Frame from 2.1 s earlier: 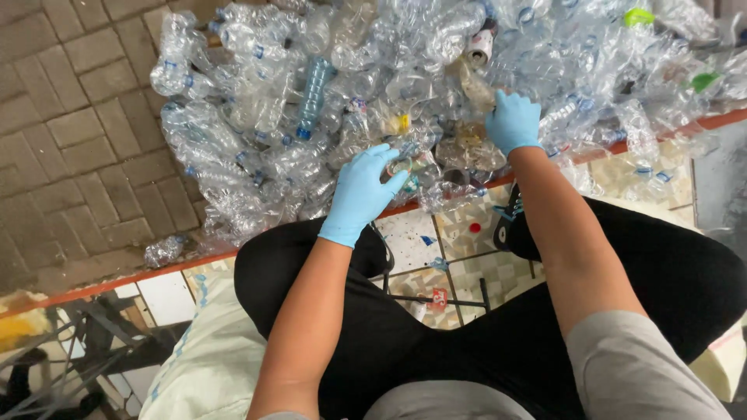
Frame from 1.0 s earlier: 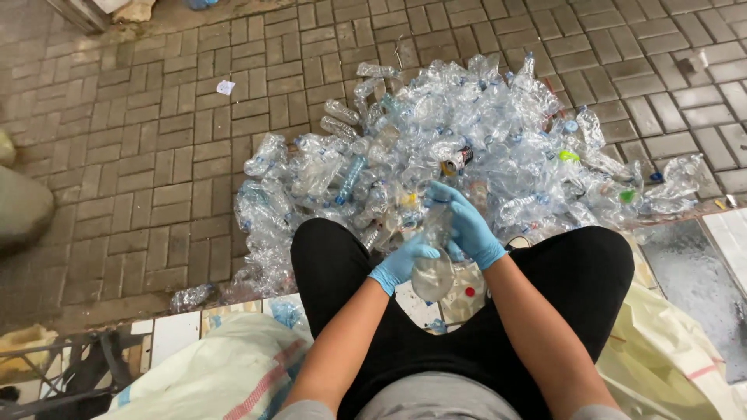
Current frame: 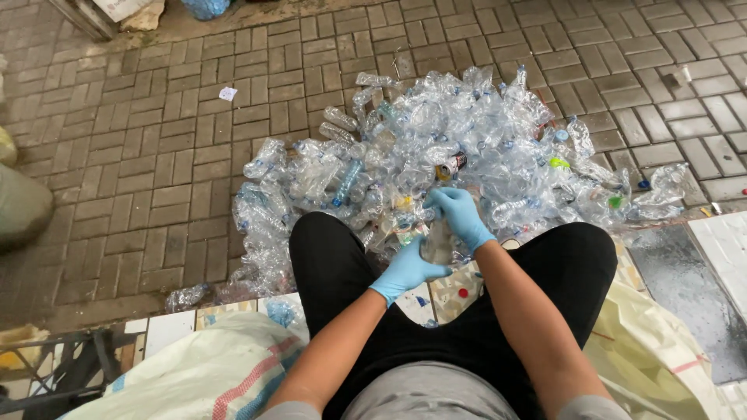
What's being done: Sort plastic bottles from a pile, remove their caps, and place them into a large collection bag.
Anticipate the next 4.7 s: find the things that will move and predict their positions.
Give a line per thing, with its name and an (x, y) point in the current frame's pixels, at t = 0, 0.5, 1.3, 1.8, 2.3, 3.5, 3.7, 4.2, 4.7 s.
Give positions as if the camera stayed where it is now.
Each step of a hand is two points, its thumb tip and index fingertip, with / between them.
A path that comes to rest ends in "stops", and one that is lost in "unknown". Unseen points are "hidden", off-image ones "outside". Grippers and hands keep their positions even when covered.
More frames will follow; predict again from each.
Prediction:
cloudy brownish plastic bottle: (439, 239) (429, 227) (427, 249) (431, 247) (421, 245) (427, 245) (426, 240) (431, 227) (427, 198)
left hand: (450, 273)/(435, 248) (422, 246)/(415, 229) (421, 257)/(436, 250) (433, 260)/(438, 248) (410, 242)/(430, 253) (409, 236)/(431, 256) (413, 235)/(429, 253) (434, 245)/(431, 233) (425, 199)/(420, 200)
right hand: (433, 192)/(430, 200) (421, 180)/(422, 186) (432, 192)/(427, 202) (432, 193)/(433, 205) (416, 215)/(420, 205) (442, 241)/(427, 218) (432, 228)/(428, 216) (418, 222)/(431, 215) (419, 192)/(435, 187)

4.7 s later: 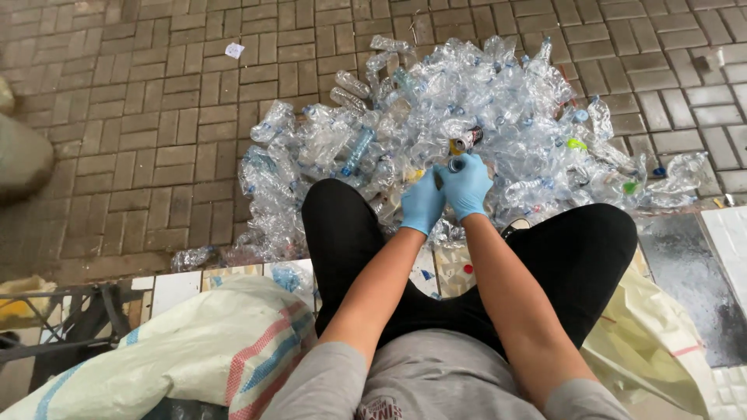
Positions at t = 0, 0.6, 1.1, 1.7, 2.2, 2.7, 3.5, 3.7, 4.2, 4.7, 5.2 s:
cloudy brownish plastic bottle: (446, 177) (386, 130) (126, 361) hidden hidden hidden hidden hidden hidden hidden hidden
clear plastic bottle with blue neck: hidden hidden hidden hidden hidden hidden hidden hidden (492, 206) (449, 193) (443, 255)
pale woven sack with red and blue stripes: (187, 359) (187, 359) (187, 359) outside outside stops
left hand: (444, 179)/(439, 180) (398, 162)/(383, 159) (141, 387)/(110, 398) outside outside (384, 207)/(371, 168) (439, 198)/(427, 172) (436, 202)/(426, 178) (440, 209)/(430, 184) (446, 222)/(432, 183) (439, 260)/(456, 251)
right hand: (438, 171)/(455, 167) (391, 144)/(398, 110) (165, 333)/(114, 327) outside (230, 310)/(183, 299) (447, 177)/(439, 158) (498, 245)/(505, 234) (498, 243)/(505, 233) (487, 210)/(488, 208) (461, 183)/(454, 168) (472, 226)/(433, 199)

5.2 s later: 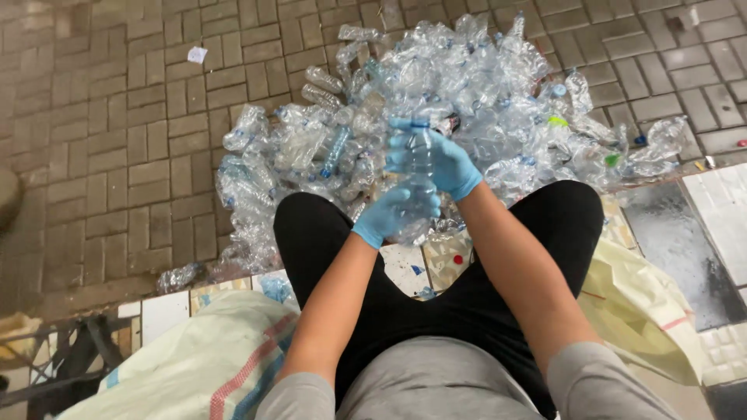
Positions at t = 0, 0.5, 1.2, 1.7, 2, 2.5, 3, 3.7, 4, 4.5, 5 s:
clear plastic bottle with blue neck: (414, 184) (424, 193) (420, 189) (425, 155) (425, 157) (415, 148) (397, 152) (415, 204) (418, 195) (420, 206) (413, 201)
left hand: (412, 192)/(429, 182) (428, 189)/(426, 178) (419, 172)/(424, 178) (420, 173)/(416, 188) (428, 184)/(424, 187) (398, 170)/(393, 185) (424, 198)/(382, 158) (397, 222)/(437, 216) (429, 223)/(424, 209) (428, 225)/(439, 230) (432, 225)/(427, 218)
right hand: (437, 144)/(397, 124) (415, 170)/(418, 152) (417, 169)/(421, 165) (423, 167)/(431, 152) (428, 160)/(434, 149) (399, 201)/(404, 191) (406, 206)/(405, 197) (422, 182)/(420, 165) (405, 179)/(420, 174) (432, 172)/(404, 151) (404, 170)/(410, 165)

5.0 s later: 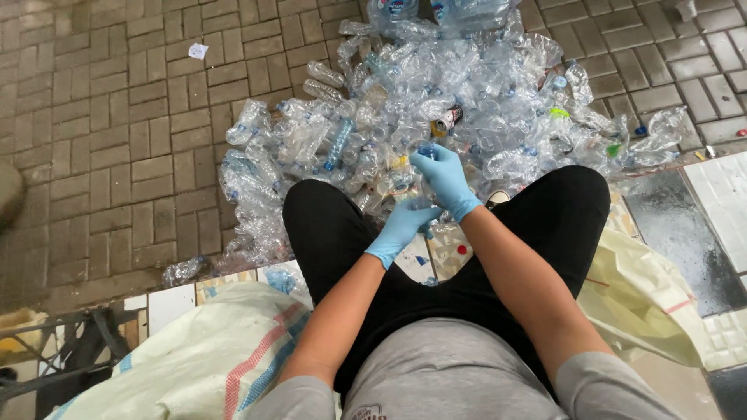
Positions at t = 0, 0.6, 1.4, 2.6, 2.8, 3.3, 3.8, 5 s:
clear plastic bottle with blue neck: (420, 189) (436, 206) (424, 193) (431, 214) (424, 203) (420, 188) (374, 138) hidden
left hand: (439, 213)/(434, 207) (442, 231)/(447, 237) (439, 208)/(422, 210) (434, 226)/(435, 233) (438, 218)/(434, 217) (421, 203)/(421, 208) (388, 152)/(376, 158) outside
right hand: (410, 158)/(416, 153) (464, 156)/(412, 149) (418, 156)/(418, 159) (423, 156)/(421, 180) (409, 165)/(412, 182) (411, 157)/(412, 165) (358, 108)/(366, 112) (136, 353)/(90, 347)

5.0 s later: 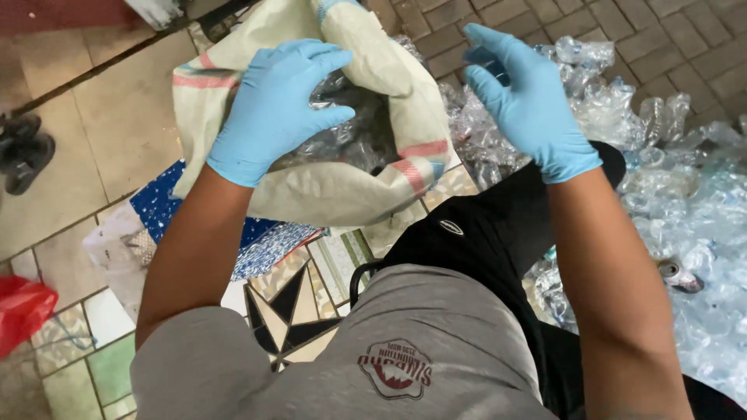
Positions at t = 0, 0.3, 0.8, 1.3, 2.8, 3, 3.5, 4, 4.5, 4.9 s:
crumpled clear bottle with blue ring: hidden hidden hidden (519, 298) (691, 285) (647, 270) (656, 273) (702, 308) (671, 303) (677, 291)
left hand: (344, 111)/(348, 56) (445, 111)/(474, 60) (633, 218)/(671, 200) (632, 258)/(660, 236) (678, 285)/(705, 320) (637, 246)/(638, 290) (645, 290)/(636, 281) (657, 301)/(664, 332) (682, 265)/(666, 310) (681, 297)/(681, 292)
right hand: (473, 78)/(471, 30) (625, 100)/(624, 68) (653, 264)/(647, 258) (532, 299)/(505, 303) outside (685, 266)/(704, 251) (680, 251)/(705, 259) outside outside/(745, 298) (720, 265)/(713, 275)

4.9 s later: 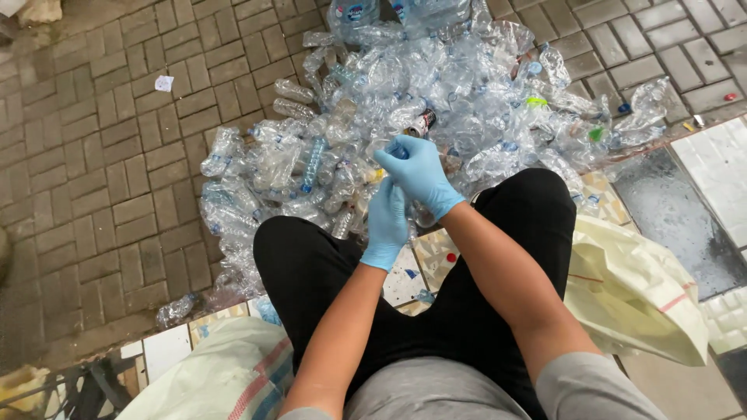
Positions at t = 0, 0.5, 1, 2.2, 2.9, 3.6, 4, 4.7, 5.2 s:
crumpled clear bottle with blue ring: (398, 187) (401, 195) (395, 221) (389, 183) (403, 219) (398, 204) (396, 200) (368, 202) (210, 243)
left hand: (400, 189)/(405, 177) (417, 207)/(411, 198) (385, 208)/(423, 234) (401, 186)/(394, 175) (400, 207)/(416, 238) (396, 196)/(407, 211) (405, 203)/(405, 203) (375, 203)/(375, 204) (186, 262)/(193, 246)
right hand: (376, 158)/(387, 160) (380, 170)/(390, 171) (390, 163)/(369, 178) (388, 125)/(385, 148) (437, 160)/(384, 178) (381, 145)/(377, 168) (376, 155)/(375, 174) (360, 161)/(349, 167) (215, 218)/(198, 217)

